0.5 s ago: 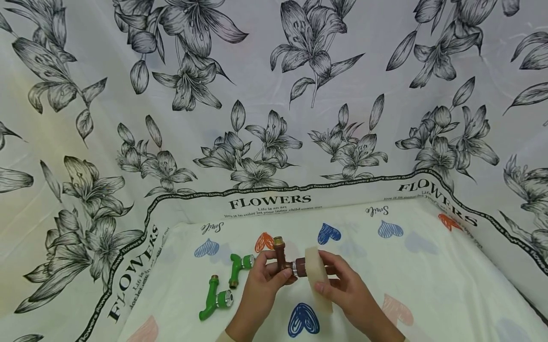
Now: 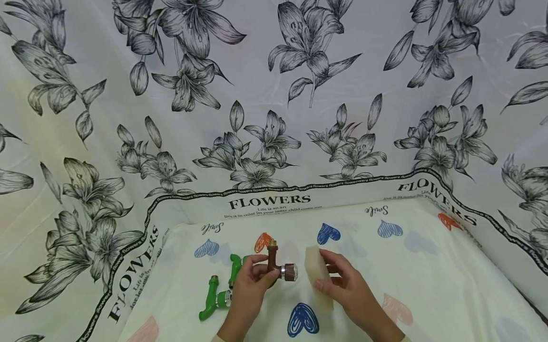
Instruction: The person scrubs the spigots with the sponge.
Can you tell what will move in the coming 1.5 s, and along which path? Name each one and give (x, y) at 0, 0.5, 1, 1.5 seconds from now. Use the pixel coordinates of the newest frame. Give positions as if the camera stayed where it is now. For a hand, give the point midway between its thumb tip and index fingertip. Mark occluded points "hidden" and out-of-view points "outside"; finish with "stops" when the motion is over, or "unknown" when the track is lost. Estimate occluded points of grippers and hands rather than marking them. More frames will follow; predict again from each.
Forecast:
brown spigot: (277, 267) (266, 299) stops
left hand: (268, 266) (253, 292) (253, 297) (253, 282)

